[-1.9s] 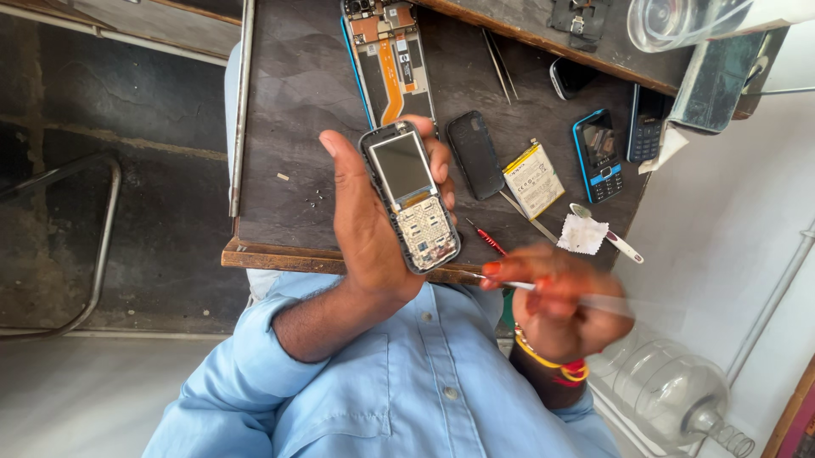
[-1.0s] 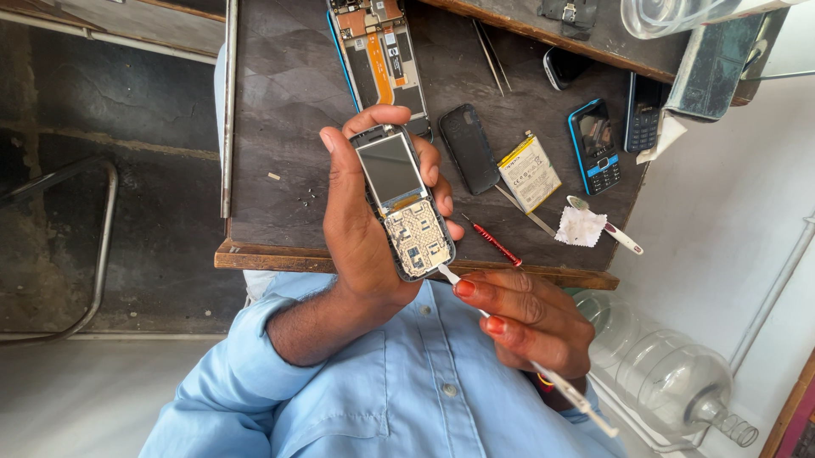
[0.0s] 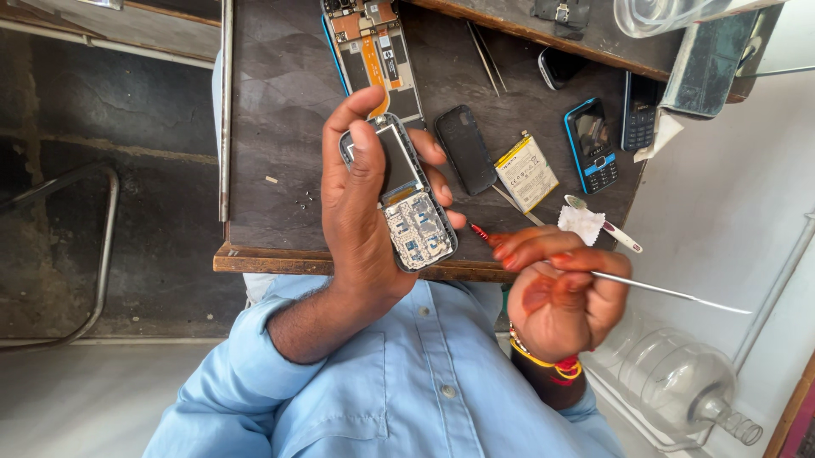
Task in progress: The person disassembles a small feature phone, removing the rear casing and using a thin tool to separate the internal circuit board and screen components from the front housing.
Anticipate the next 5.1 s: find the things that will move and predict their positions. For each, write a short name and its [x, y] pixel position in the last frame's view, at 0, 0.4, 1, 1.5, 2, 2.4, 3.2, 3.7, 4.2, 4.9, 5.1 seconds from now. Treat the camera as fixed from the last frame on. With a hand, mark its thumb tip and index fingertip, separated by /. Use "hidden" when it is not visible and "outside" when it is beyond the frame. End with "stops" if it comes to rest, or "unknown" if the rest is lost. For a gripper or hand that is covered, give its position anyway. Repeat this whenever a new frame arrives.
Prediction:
opened feature phone body with screen and circuit board: [401, 193] [404, 193] [404, 187] [392, 182] [384, 184] [393, 186] [399, 189] stops
thin metal pry tool: [627, 281] [514, 237] [519, 216] [502, 204] [575, 305] [550, 346] [550, 344] [552, 351] [544, 352] [550, 350] [564, 345]
left hand: [351, 135]/[380, 92] [358, 145]/[378, 120] [350, 148]/[373, 118] [317, 152]/[361, 114] [302, 150]/[358, 108] [314, 146]/[370, 111] [322, 145]/[377, 109] [324, 144]/[378, 108] [324, 144]/[377, 109] [326, 143]/[375, 110] [330, 146]/[379, 110]
right hand: [573, 287]/[562, 262] [437, 263]/[477, 196] [443, 250]/[463, 189] [434, 257]/[454, 193] [561, 320]/[554, 294] [491, 311]/[513, 309] [494, 305]/[514, 303] [492, 310]/[516, 306] [486, 308]/[511, 306] [481, 300]/[503, 301] [492, 297]/[515, 293]

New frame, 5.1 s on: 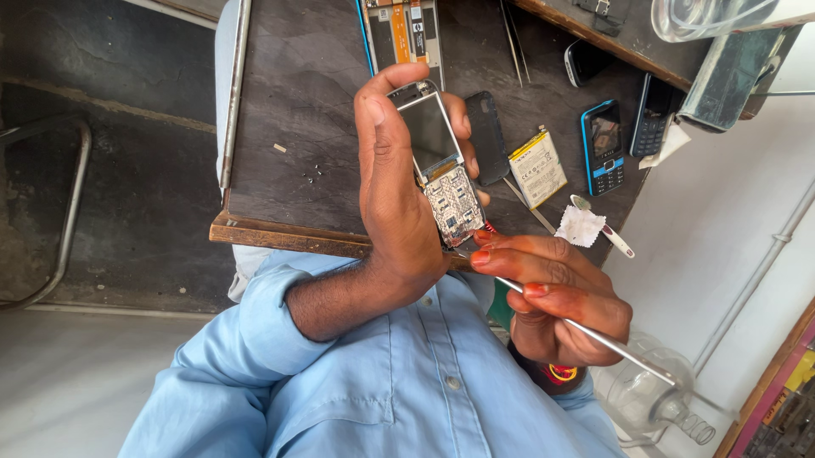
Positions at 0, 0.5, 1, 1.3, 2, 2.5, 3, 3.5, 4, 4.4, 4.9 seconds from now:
thin metal pry tool: [596, 336] [588, 337] [588, 339] [609, 327] [606, 327] [596, 330] [609, 322] [618, 313] [618, 320] [599, 327] [606, 328]
left hand: [372, 107]/[422, 78] [373, 106]/[424, 76] [390, 105]/[428, 78] [391, 105]/[428, 78] [386, 105]/[424, 77] [403, 102]/[426, 75] stops
right hand: [520, 284]/[549, 281] [515, 287]/[548, 282] [504, 279]/[542, 276] [520, 280]/[550, 275] [526, 282]/[554, 276] [520, 278]/[550, 274] [529, 279]/[556, 272] [537, 279]/[556, 262] [538, 276]/[564, 269] [525, 274]/[554, 272] [531, 274]/[558, 272]

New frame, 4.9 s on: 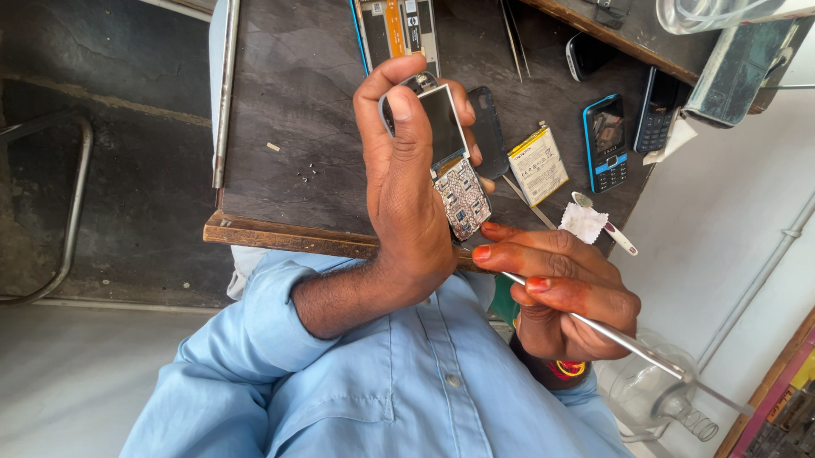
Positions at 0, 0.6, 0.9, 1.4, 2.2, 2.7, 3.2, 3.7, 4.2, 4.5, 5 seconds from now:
opened feature phone body with screen and circuit board: [448, 159] [447, 159] [459, 147] [465, 137] [485, 154] [482, 164] [474, 156] [474, 156] [461, 155] [452, 158] [452, 158]
thin metal pry tool: [607, 332] [632, 239] [561, 181] [527, 181] [533, 184] [542, 199] [541, 197] [544, 203] [537, 209] [530, 199] [521, 202]
left hand: [389, 100]/[422, 69] [421, 119]/[427, 61] [457, 117]/[434, 54] [485, 139]/[441, 59] [492, 198]/[458, 59] [472, 205]/[461, 74] [475, 197]/[452, 72] [477, 196]/[451, 72] [472, 194]/[449, 60] [476, 172]/[443, 70] [468, 156]/[434, 74]
right hand: [530, 275]/[558, 273] [615, 244]/[614, 224] [510, 204]/[514, 166] [468, 202]/[490, 160] [485, 204]/[508, 155] [486, 217]/[511, 170] [479, 210]/[506, 166] [480, 209]/[508, 166] [462, 225]/[507, 164] [459, 219]/[482, 178] [455, 219]/[466, 207]

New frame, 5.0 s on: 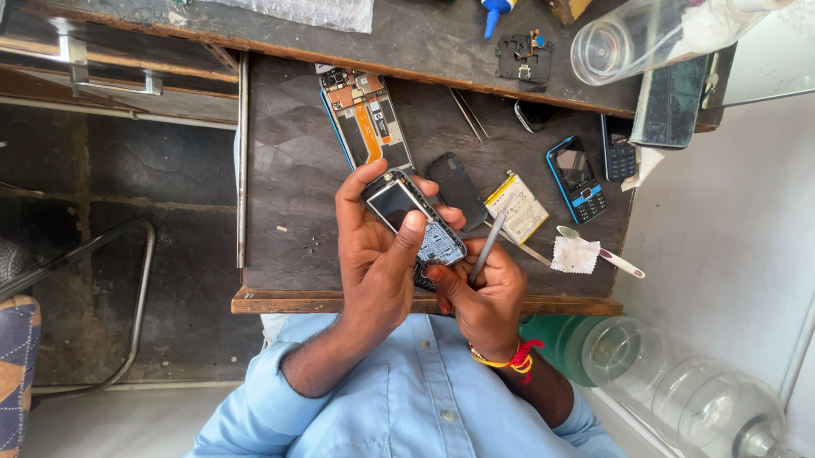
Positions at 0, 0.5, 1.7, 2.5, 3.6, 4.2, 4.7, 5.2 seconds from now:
opened feature phone body with screen and circuit board: [415, 219] [418, 223] [422, 217] [425, 223] [431, 259] [411, 258] [410, 236] [416, 238]
thin metal pry tool: [489, 244] [491, 249] [510, 267] [512, 272] [501, 259] [500, 287] [508, 276] [510, 274]
left hand: [415, 218]/[382, 162] [419, 226]/[388, 171] [452, 252]/[393, 161] [460, 258]/[394, 165] [420, 259]/[422, 235] [386, 228]/[373, 193] [413, 240]/[375, 174] [439, 283]/[363, 174]
right hand: [434, 267]/[444, 255] [443, 269]/[448, 250] [449, 281]/[471, 229] [453, 281]/[473, 231] [451, 280]/[457, 258] [460, 298]/[454, 261] [456, 296]/[463, 250] [457, 285]/[462, 253]

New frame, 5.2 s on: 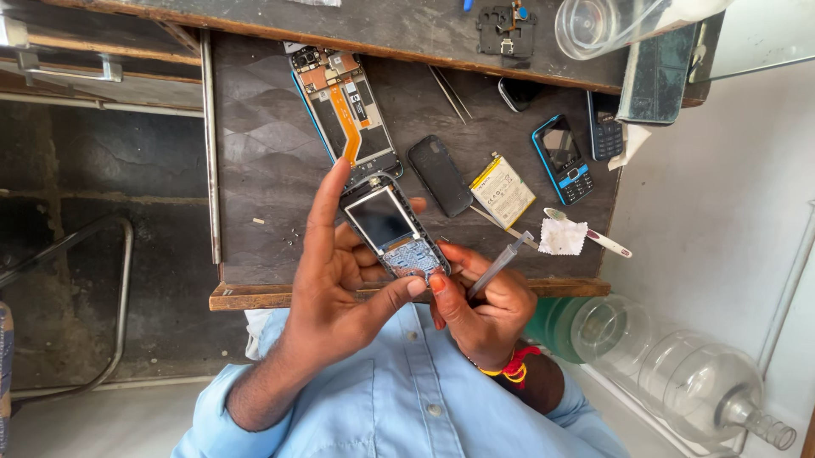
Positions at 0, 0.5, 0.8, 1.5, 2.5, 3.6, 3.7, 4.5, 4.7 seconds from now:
opened feature phone body with screen and circuit board: [395, 232] [398, 230] [402, 224] [399, 228] [392, 226] [395, 232] [396, 233] [356, 209] [377, 206]
thin metal pry tool: [495, 267] [495, 265] [497, 253] [499, 252] [481, 239] [484, 245] [485, 247] [511, 196] [537, 189]
left hand: [419, 281]/[335, 163] [409, 273]/[335, 155] [413, 271]/[345, 156] [408, 260]/[356, 162] [399, 255]/[343, 156] [416, 249]/[369, 178] [409, 238]/[372, 178] [359, 200]/[352, 176] [377, 196]/[374, 172]
right hand: [440, 279]/[445, 245] [439, 270]/[447, 241] [445, 269]/[447, 238] [446, 264]/[449, 244] [449, 266]/[439, 241] [438, 269]/[439, 257] [438, 270]/[439, 258] [498, 215]/[485, 207] [530, 199]/[536, 181]

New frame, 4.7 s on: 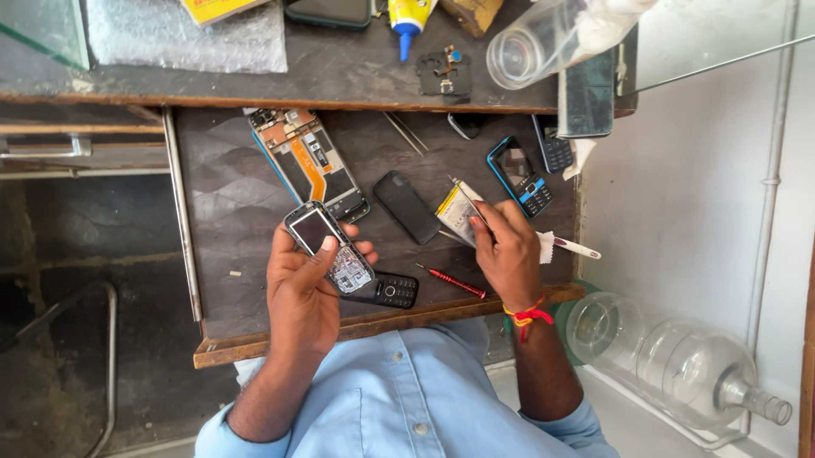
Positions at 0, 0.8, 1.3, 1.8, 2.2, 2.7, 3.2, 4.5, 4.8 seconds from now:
opened feature phone body with screen and circuit board: [330, 248] [322, 258] [314, 254] [316, 252] [307, 243] [308, 243] [300, 243] [314, 259] [313, 258]
thin metal pry tool: [476, 210] [449, 202] stops
black phone back cover: [407, 206] [407, 206] [416, 215] [393, 222] [323, 247] [318, 247] [367, 222] stops
black phone front housing with keypad: [382, 289] [382, 289] [382, 289] [382, 289] [382, 289] [382, 289] [382, 289] [338, 250] [338, 248]
left hand: [327, 239]/[323, 217] [317, 236]/[316, 218] [251, 239]/[293, 195] [257, 241]/[288, 193] [271, 244]/[295, 196] [268, 242]/[298, 196] [234, 244]/[258, 195] [262, 250]/[298, 202] [270, 250]/[301, 203]
right hand: [476, 219]/[477, 202] [419, 234]/[439, 203] [412, 224]/[411, 217] [415, 235]/[385, 212] [320, 276]/[345, 220] [324, 271]/[348, 226] [440, 206]/[435, 201] [322, 281]/[340, 234] [322, 275]/[334, 228]

